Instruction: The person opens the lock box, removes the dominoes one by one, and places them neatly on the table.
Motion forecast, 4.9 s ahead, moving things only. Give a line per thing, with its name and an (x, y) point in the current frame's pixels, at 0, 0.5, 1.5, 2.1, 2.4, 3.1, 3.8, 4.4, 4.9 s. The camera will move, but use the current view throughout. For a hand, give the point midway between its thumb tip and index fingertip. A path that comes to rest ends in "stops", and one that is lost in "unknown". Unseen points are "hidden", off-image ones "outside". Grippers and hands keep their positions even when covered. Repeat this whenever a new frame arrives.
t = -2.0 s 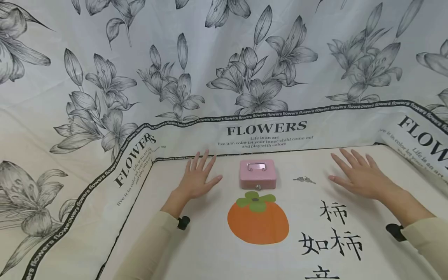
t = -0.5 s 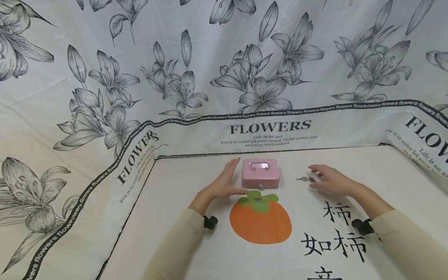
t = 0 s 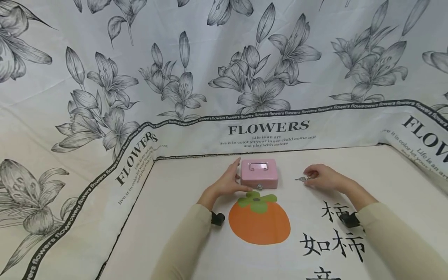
small silver keys on a ring: (302, 179) (302, 179) (302, 179) (302, 180) (300, 182) (293, 187) (282, 189) (275, 194) (271, 196)
right hand: (309, 178) (309, 178) (310, 181) (308, 181) (306, 184) (300, 188) (289, 192) (282, 196) (277, 196)

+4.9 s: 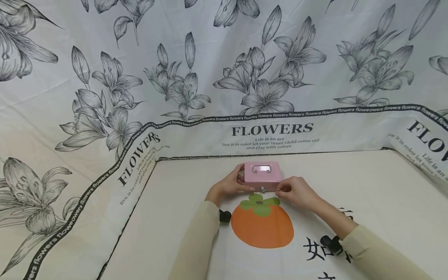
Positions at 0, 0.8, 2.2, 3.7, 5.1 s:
small silver keys on a ring: (277, 194) (271, 193) (267, 190) stops
right hand: (282, 193) (278, 194) (272, 194) stops

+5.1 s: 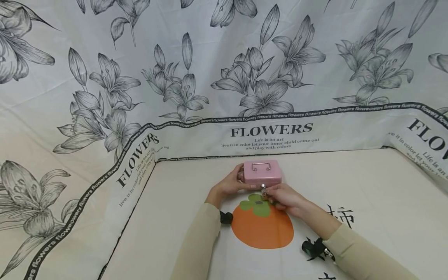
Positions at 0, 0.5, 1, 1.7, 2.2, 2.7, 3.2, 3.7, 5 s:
right hand: (271, 193) (279, 189) (286, 175) (282, 171) (280, 173) (279, 173) (279, 173) (279, 173) (279, 169)

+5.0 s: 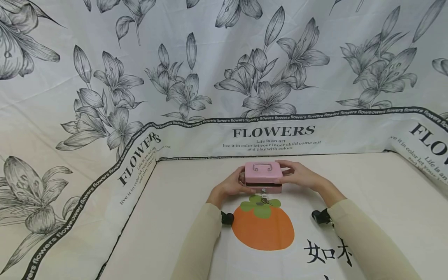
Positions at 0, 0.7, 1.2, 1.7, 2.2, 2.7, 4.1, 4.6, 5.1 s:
right hand: (280, 170) (279, 168) (281, 167) (281, 163) (281, 160) (281, 158) (283, 155) stops

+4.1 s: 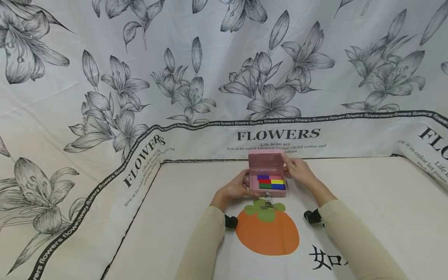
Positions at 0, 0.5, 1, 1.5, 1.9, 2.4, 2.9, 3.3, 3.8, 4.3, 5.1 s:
right hand: (288, 159) (288, 159) (289, 159) (290, 165) (290, 170) (282, 176) (276, 181) (271, 180) (272, 184) (272, 185) (269, 187)

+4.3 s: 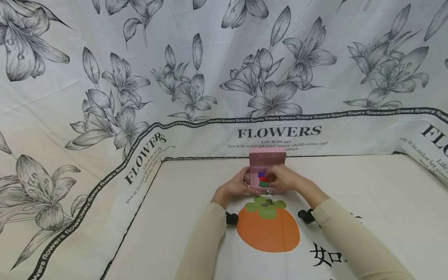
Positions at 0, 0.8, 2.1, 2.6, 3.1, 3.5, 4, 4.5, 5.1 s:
right hand: (273, 183) (270, 185) (265, 183) stops

